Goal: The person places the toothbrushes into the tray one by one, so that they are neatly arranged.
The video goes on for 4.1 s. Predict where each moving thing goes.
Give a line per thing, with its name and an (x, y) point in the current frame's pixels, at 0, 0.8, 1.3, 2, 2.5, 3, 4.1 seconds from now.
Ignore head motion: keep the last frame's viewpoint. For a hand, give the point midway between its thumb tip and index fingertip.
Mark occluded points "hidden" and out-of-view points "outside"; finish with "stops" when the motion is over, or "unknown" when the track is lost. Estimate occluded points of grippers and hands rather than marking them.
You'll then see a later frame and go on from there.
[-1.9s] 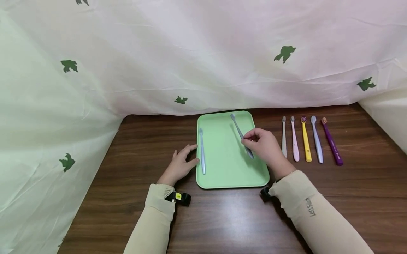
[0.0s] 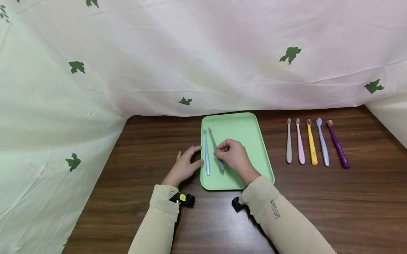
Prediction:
right hand: (219, 152) (220, 155) (224, 153) (223, 153) (229, 154) (243, 153) (260, 142)

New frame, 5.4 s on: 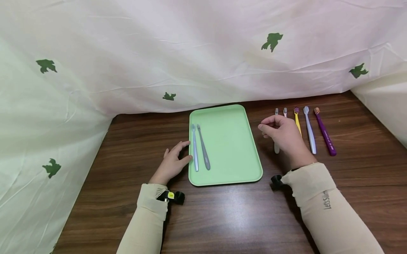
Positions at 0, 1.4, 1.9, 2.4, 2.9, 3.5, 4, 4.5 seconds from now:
right hand: (265, 125) (283, 124) (283, 127) (286, 128) (295, 127) (305, 124) (315, 120) (322, 119)

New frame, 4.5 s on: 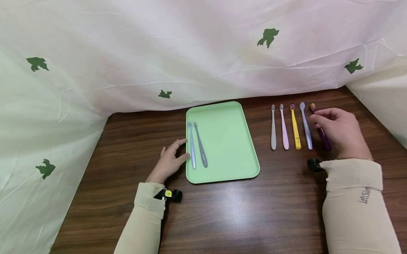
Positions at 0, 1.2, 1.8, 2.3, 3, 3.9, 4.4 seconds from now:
purple toothbrush: (321, 128) (321, 128) (321, 127) (321, 123) (315, 120) (296, 118) (287, 117)
right hand: (318, 115) (327, 120) (327, 123) (327, 120) (319, 115) (301, 114) (291, 113)

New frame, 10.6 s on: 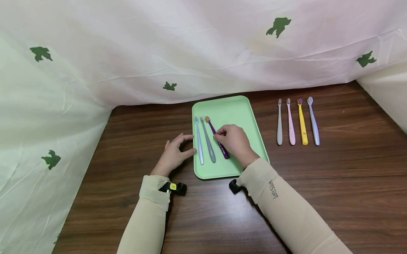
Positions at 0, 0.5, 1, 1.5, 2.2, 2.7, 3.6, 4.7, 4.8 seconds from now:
right hand: (218, 137) (220, 137) (218, 136) (219, 136) (220, 138) (222, 139) (224, 139) (243, 126) (245, 125)

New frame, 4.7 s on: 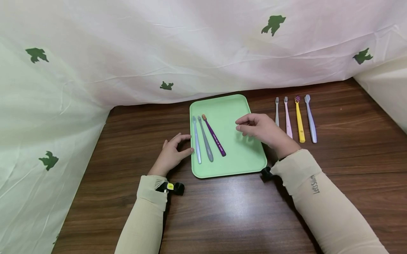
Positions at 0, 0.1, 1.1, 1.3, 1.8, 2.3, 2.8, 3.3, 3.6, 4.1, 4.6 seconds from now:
right hand: (240, 125) (241, 124) (267, 110) (270, 109) (280, 108) (285, 106) (291, 105) (295, 104) (299, 103) (307, 101) (314, 103)

